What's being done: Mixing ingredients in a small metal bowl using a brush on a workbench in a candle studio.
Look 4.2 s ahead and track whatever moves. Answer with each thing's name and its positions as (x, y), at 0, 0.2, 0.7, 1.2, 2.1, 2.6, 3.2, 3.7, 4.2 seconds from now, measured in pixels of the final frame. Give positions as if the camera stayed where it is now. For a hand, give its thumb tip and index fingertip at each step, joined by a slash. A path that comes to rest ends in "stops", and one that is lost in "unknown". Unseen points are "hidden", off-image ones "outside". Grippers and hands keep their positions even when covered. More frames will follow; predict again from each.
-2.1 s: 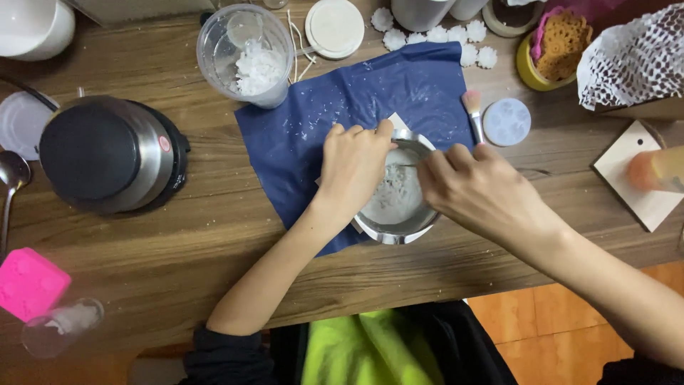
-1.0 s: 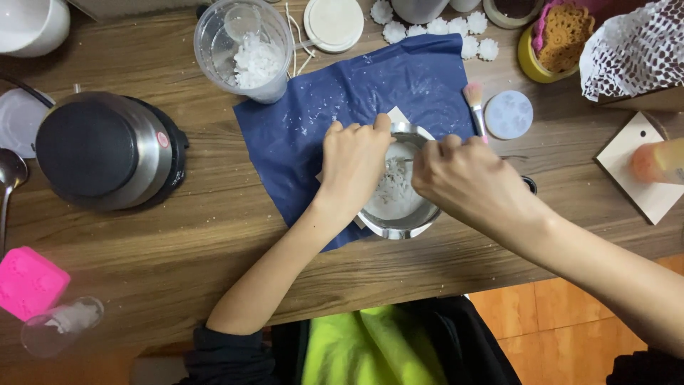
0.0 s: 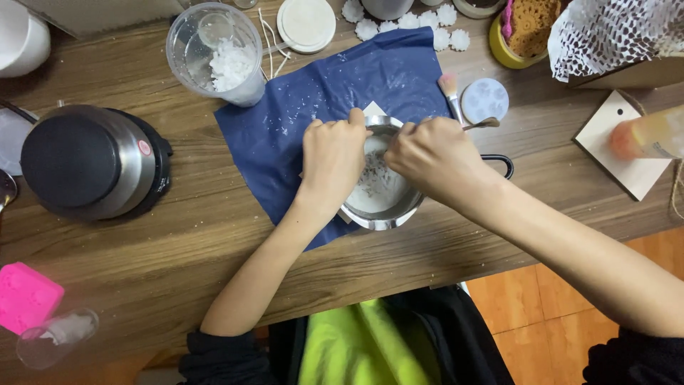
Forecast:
thin metal stirring spoon: (434, 135) (423, 140) (423, 143) (429, 134) (431, 167) (443, 163) (448, 156) (442, 139) (432, 146)
left hand: (370, 134)/(354, 125) (370, 135)/(355, 125) (372, 133)/(355, 126) (369, 135)/(354, 123) (372, 132)/(357, 109) (365, 157)/(370, 165) (372, 164)/(371, 168) (373, 136)/(392, 107) (361, 130)/(387, 100)
right hand: (420, 144)/(420, 155) (412, 145)/(414, 154) (408, 149)/(412, 155) (411, 149)/(410, 152) (432, 164)/(458, 181) (441, 174)/(430, 168) (443, 162)/(435, 162) (428, 155)/(425, 151) (420, 155)/(423, 156)

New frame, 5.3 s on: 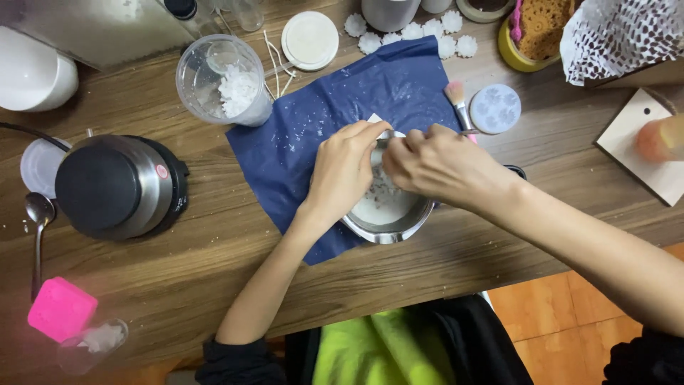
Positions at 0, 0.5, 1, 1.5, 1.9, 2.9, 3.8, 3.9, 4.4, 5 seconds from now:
thin metal stirring spoon: hidden (414, 197) (458, 177) (424, 150) (419, 151) (408, 155) (398, 159) (398, 159) (400, 158) (406, 153)
left hand: (370, 141)/(391, 128) (369, 140)/(389, 127) (371, 148)/(385, 122) (384, 164)/(387, 154) (371, 166)/(382, 154) (371, 174)/(389, 125) (385, 174)/(389, 122) (386, 175)/(390, 123) (384, 174)/(388, 122) (379, 179)/(394, 124)
right hand: (416, 162)/(414, 161) (411, 193)/(414, 193) (453, 172)/(450, 180) (419, 167)/(416, 164) (410, 154)/(400, 144) (400, 158)/(390, 135) (397, 156)/(398, 141) (398, 157)/(398, 142) (401, 157)/(394, 133) (401, 158)/(393, 133)

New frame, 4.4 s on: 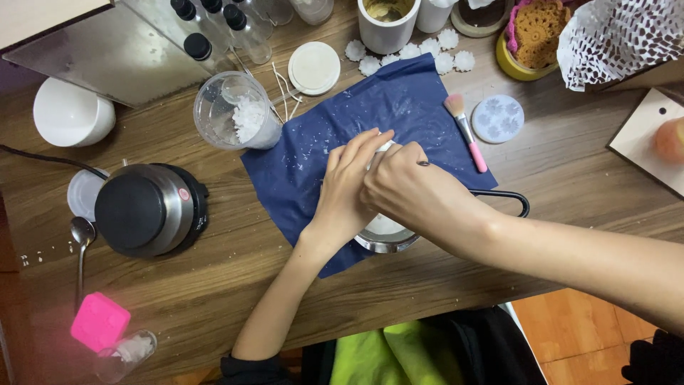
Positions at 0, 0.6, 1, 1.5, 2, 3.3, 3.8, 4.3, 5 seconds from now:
thin metal stirring spoon: (399, 171) (404, 166) (399, 164) (400, 156) (395, 146) hidden (404, 158) (392, 164) (384, 164)
left hand: (387, 187)/(387, 137) (384, 192)/(393, 139) (382, 179)/(388, 139) (374, 176)/(392, 143) (366, 179)/(383, 147) (379, 177)/(373, 171) (394, 176)/(394, 164) (390, 166)/(385, 172) (389, 168)/(386, 177)
right hand: (399, 170)/(391, 147) (399, 172)/(391, 147) (395, 164)/(391, 147) (393, 158)/(393, 154) (380, 151)/(385, 155) (338, 149)/(344, 177) (435, 111)/(408, 157) (395, 131)/(386, 167) (392, 140)/(388, 174)

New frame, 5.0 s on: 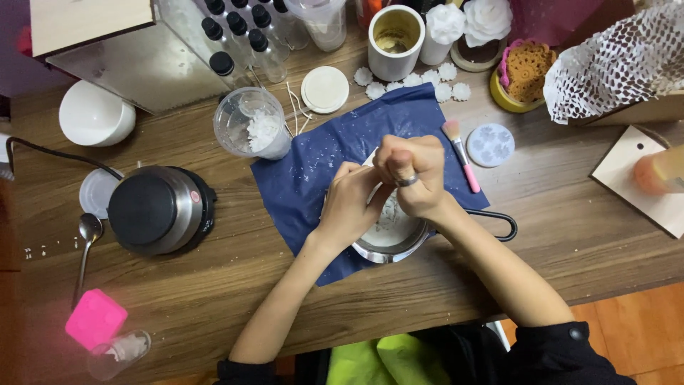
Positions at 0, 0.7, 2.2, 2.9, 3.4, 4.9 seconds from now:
small steel melting pot with black handle: (389, 218) (389, 218) (398, 230) (400, 224) (394, 220) (371, 202)
thin metal stirring spoon: (389, 175) hidden (403, 185) (410, 163) (379, 175) (390, 171)
left hand: (390, 183)/(388, 191) (386, 180)/(384, 192) (391, 192)/(390, 200) (390, 184)/(392, 185) (368, 193)/(365, 173) (367, 190)/(354, 188)
right hand: (397, 154)/(391, 185) (385, 147)/(379, 179) (402, 134)/(396, 176) (422, 97)/(404, 145) (361, 145)/(378, 155) (396, 164)/(427, 177)

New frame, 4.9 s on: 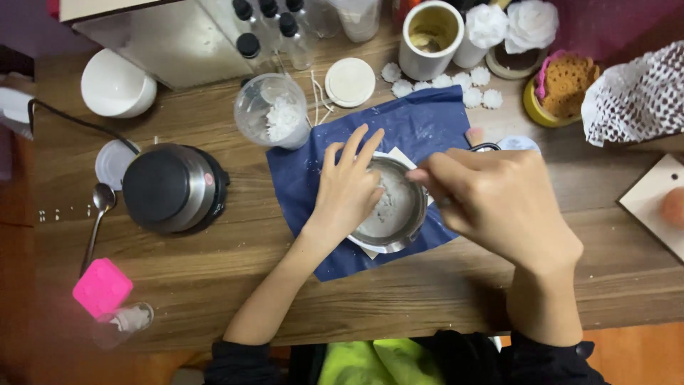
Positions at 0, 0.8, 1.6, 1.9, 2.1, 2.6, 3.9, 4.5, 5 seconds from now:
thin metal stirring spoon: (409, 178) (422, 175) (392, 175) (394, 174) (394, 175) (392, 177) (383, 163) (382, 184) (390, 224)
left hand: (381, 190)/(368, 187) (374, 186)/(362, 193) (361, 167)/(375, 138) (376, 173)/(385, 155) (390, 183)/(391, 167) (380, 173)/(376, 180) (380, 167)/(377, 177) (386, 188)/(382, 182) (365, 186)/(389, 173)
right hand: (417, 171)/(448, 188) (434, 171)/(456, 183) (398, 178)/(398, 174) (404, 176)/(403, 170) (402, 175)/(402, 172) (399, 173)/(409, 181) (378, 155)/(406, 171) (407, 196)/(391, 192) (418, 260)/(395, 252)

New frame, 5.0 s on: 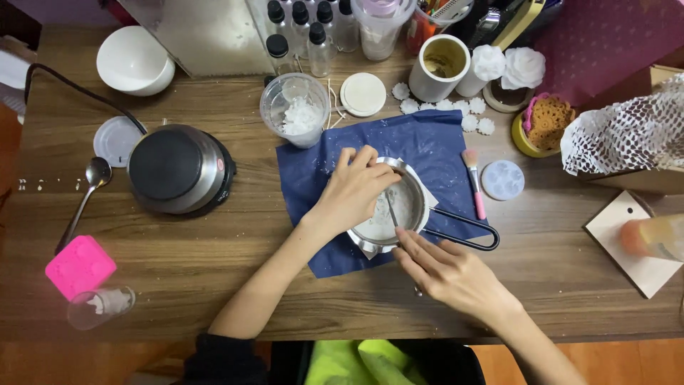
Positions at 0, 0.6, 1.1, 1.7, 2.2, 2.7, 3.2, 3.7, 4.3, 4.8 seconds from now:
thin metal stirring spoon: (397, 222) (404, 181) (415, 160) (424, 160) (402, 173) (395, 176) (397, 174) (396, 171) (394, 169) (393, 166)
left hand: (372, 187)/(397, 177) (379, 183)/(380, 188) (383, 189)/(378, 195) (385, 204)/(382, 199) (388, 193)/(393, 176) (388, 181)/(381, 184) (393, 179)/(384, 185) (387, 178)/(382, 185) (393, 177)/(382, 186) (384, 180)/(378, 186)
right hand: (420, 258)/(399, 248) (413, 178)/(411, 183) (411, 150)/(415, 163) (423, 142)/(424, 164) (408, 170)/(407, 173) (403, 175)/(402, 177) (409, 175)/(405, 174) (394, 165)/(400, 176) (389, 157)/(418, 174) (389, 165)/(418, 179)

